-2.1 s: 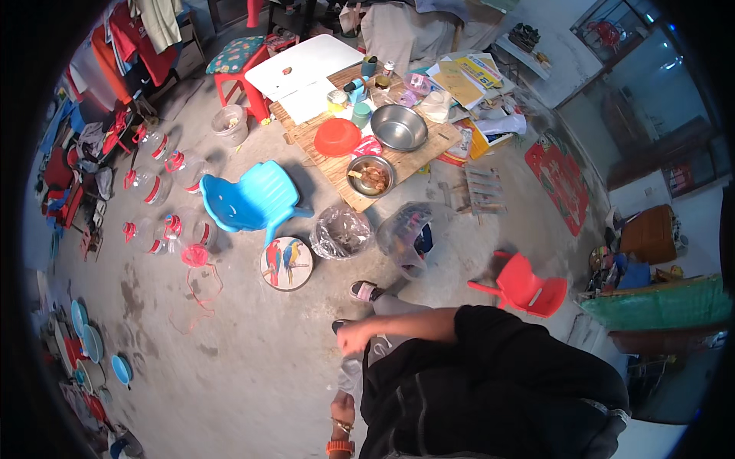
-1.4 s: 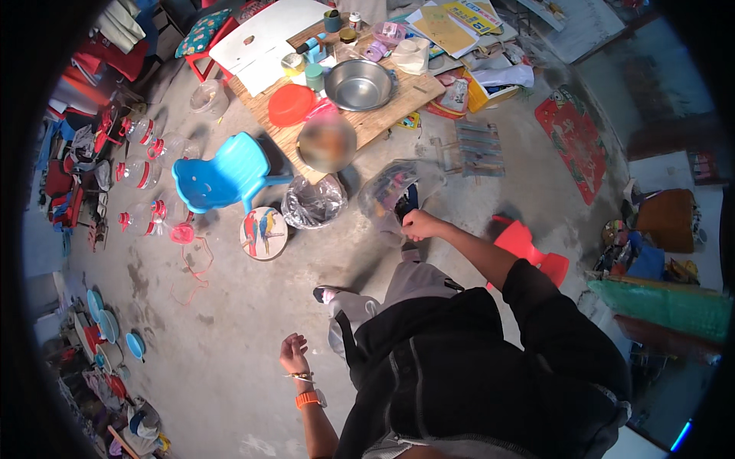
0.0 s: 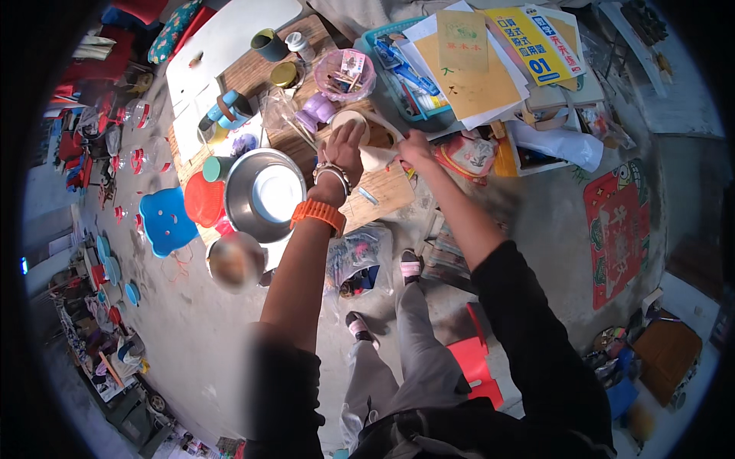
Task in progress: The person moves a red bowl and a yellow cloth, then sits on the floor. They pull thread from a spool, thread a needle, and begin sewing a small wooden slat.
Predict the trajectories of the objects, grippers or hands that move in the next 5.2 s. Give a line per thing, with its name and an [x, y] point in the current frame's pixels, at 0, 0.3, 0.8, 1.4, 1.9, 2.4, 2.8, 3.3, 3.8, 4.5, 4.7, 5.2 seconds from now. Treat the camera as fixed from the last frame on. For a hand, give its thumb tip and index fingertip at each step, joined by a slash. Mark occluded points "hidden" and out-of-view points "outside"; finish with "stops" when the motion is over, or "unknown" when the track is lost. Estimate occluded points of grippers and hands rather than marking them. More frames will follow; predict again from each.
piece of tissue paper: hidden hidden hidden [410, 200] [396, 193] [414, 263] [383, 356] [348, 402] [326, 413] [338, 435] [332, 449] [334, 443]
clear plastic wrapper: hidden hidden hidden hidden hidden hidden hidden hidden [301, 436] [322, 439] [317, 443] [330, 442]
left hand: [353, 150]/[362, 124] [359, 151]/[372, 126] [342, 145]/[365, 126] [364, 146]/[362, 126] [384, 170]/[391, 175] [337, 334]/[344, 334] [356, 429]/[354, 421] [344, 414]/[342, 408] [291, 440]/[293, 437] [314, 439]/[312, 439] [313, 443]/[307, 443] [319, 446]/[318, 437]
right hand: [399, 143]/[400, 141] [410, 148]/[409, 146] [404, 155]/[400, 152] [412, 207]/[406, 209] [393, 206]/[393, 223] [424, 235]/[403, 237] [379, 338]/[372, 337] [334, 393]/[336, 389] [317, 410]/[318, 403] [339, 434]/[342, 427] [331, 452]/[334, 446] [333, 441]/[326, 432]

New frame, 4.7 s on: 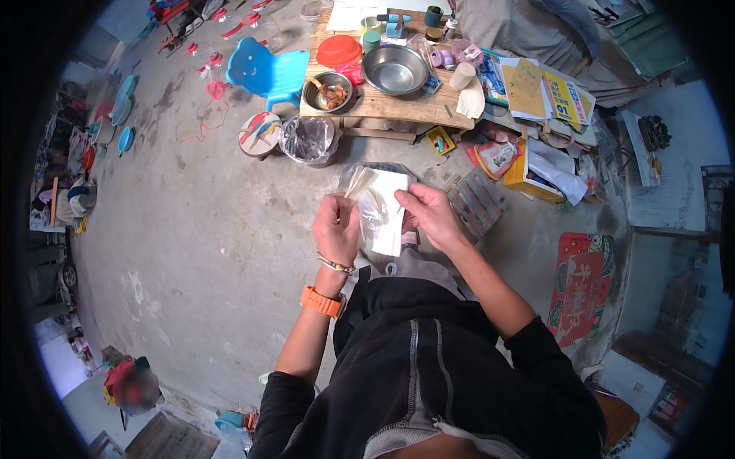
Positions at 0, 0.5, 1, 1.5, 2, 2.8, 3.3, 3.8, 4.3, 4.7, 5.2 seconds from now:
piece of tissue paper: [386, 210] [384, 212] [376, 205] [365, 199] [371, 197] [325, 306] hidden hidden hidden hidden hidden
clear plastic wrapper: [365, 204] [379, 211] hidden hidden hidden hidden hidden hidden hidden hidden hidden
left hand: [356, 207]/[350, 204] [365, 208]/[368, 200] [377, 207]/[378, 196] [362, 200]/[357, 187] [357, 205]/[366, 193] [327, 311]/[331, 296] [334, 296]/[339, 288] [349, 284]/[351, 273] [349, 288]/[349, 283] [342, 296]/[344, 294] [349, 283]/[341, 278]
right hand: [399, 194]/[394, 201] [386, 206]/[386, 191] [382, 207]/[375, 196] [372, 216]/[368, 187] [377, 200]/[378, 200] [386, 253]/[382, 255] [399, 257]/[397, 259] [406, 255]/[404, 256] [411, 237]/[407, 238] [431, 240]/[427, 240] [430, 258]/[433, 263]

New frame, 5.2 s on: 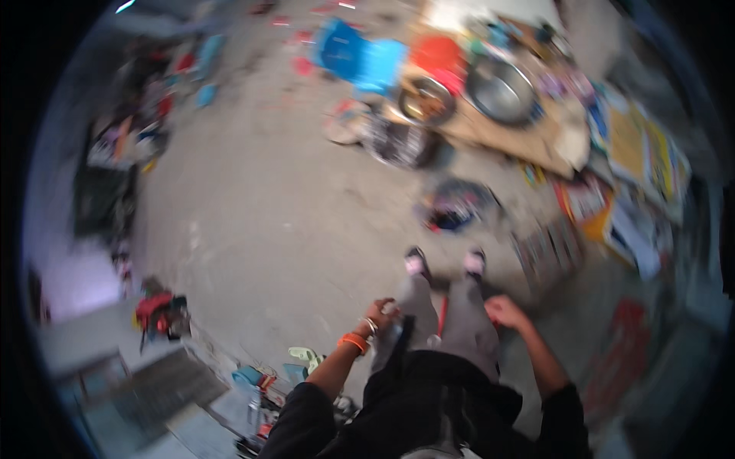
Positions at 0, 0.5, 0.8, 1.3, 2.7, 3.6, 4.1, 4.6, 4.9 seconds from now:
left hand: [398, 310]/[392, 301] [403, 360]/[403, 355] [420, 365]/[419, 363] [449, 252]/[445, 253] [469, 278]/[469, 277] [467, 251]/[464, 244] [429, 220]/[423, 218] [446, 220]/[443, 223] [448, 213]/[444, 220]
right hand: [485, 309]/[486, 314] [470, 354]/[474, 353] [479, 351]/[485, 350] [432, 294]/[436, 296] [473, 300]/[473, 299] [528, 208]/[529, 203] [533, 155]/[534, 149] [530, 197]/[527, 193] [505, 234]/[503, 236]

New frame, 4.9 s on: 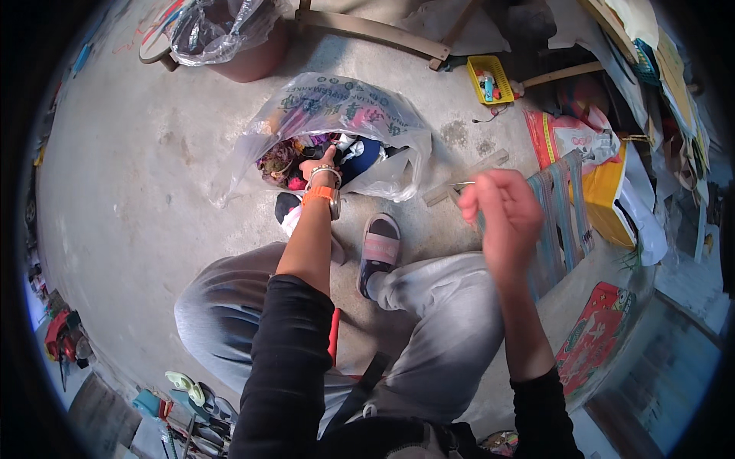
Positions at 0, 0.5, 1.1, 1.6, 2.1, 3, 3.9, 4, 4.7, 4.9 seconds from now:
black thread spool: [316, 154] [354, 178] [354, 319] [286, 325] [288, 314] [224, 274] [293, 203] [296, 201] [325, 204] [346, 237]
small metal blade: hidden hidden hidden hidden hidden hidden outside outside [466, 147] [390, 261]
left hand: [332, 148]/[324, 163] [345, 198]/[363, 188] [385, 361]/[370, 314] [269, 338]/[292, 308] [263, 324]/[286, 285] [190, 284]/[217, 256] [254, 222]/[285, 213] [252, 222]/[280, 211] [273, 245]/[295, 200] [289, 284]/[307, 224]
right hand: [481, 184]/[476, 187] [461, 183]/[461, 183] [397, 358]/[402, 353] [559, 380]/[554, 374] [665, 352]/[662, 352] [633, 361]/[628, 362] outside outside [465, 232]/[452, 232] [400, 251]/[377, 248]

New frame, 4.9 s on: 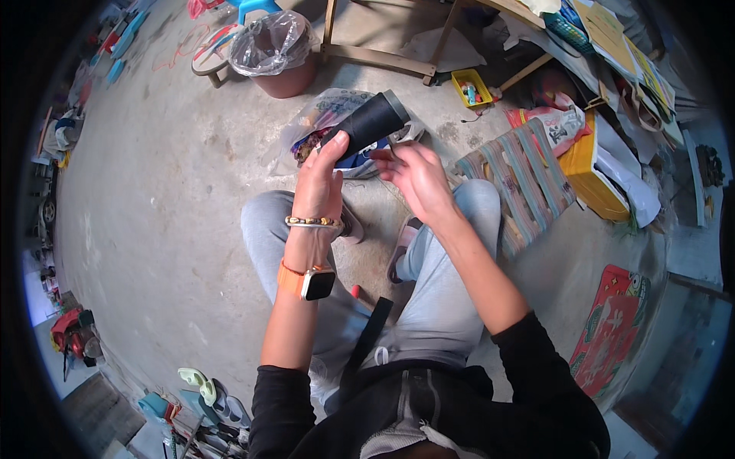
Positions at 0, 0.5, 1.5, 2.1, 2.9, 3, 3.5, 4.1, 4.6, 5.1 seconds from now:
black thread spool: [365, 125] [367, 132] [358, 135] [358, 130] [365, 131] [370, 130] [372, 133] [378, 133] [386, 143] [388, 158]
small metal blade: [390, 146] [364, 167] [368, 169] [380, 166] [364, 185] [376, 175] [373, 178] [364, 184] [359, 204] [367, 200]
left hand: [335, 136]/[343, 132] [341, 152]/[343, 148] [322, 156]/[338, 157] [315, 148]/[354, 150] [329, 145]/[360, 150] [328, 143]/[361, 149] [329, 145]/[366, 152] [337, 148]/[362, 151] [348, 153]/[369, 154] [354, 157]/[361, 173]
right hand: [397, 147]/[384, 148] [371, 164]/[355, 168] [375, 181]/[376, 183] [392, 170]/[390, 176] [377, 186]/[376, 193] [376, 171]/[374, 178] [379, 178]/[378, 186] [369, 176]/[373, 183] [377, 198]/[378, 208] [377, 198]/[376, 213]

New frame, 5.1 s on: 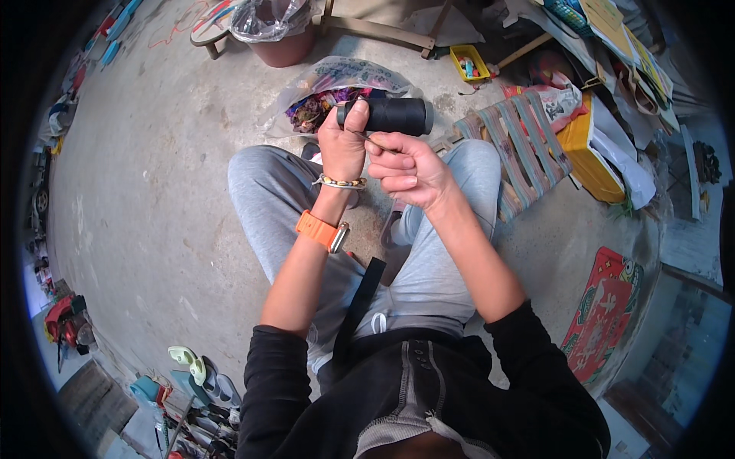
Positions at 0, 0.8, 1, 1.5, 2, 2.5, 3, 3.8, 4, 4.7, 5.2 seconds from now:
black thread spool: [388, 116] [372, 119] [359, 111] [360, 110] [360, 110] [360, 110] [360, 110] hidden hidden hidden hidden
small metal blade: [370, 138] [426, 128] [437, 126] [444, 127] outside hidden hidden hidden hidden hidden hidden
length of black thread: hidden hidden hidden hidden hidden hidden hidden [382, 169] [387, 183] [402, 175] [406, 182]
left hand: [358, 101]/[363, 118] [342, 108]/[350, 128] [334, 97]/[341, 123] [373, 127]/[382, 126] [378, 113]/[388, 114] [368, 104]/[379, 105] [358, 121]/[363, 117] [378, 176]/[383, 137] [391, 187]/[389, 147] [386, 168]/[396, 175] [391, 189]/[399, 192]
right hand: [380, 136]/[379, 150] [424, 136]/[419, 144] [449, 135]/[444, 143] [451, 139]/[446, 142] outside [495, 7]/[491, 8] [353, 265]/[354, 225] [423, 190]/[415, 180] [400, 198]/[395, 186] [411, 164]/[410, 160] [413, 177]/[411, 174]

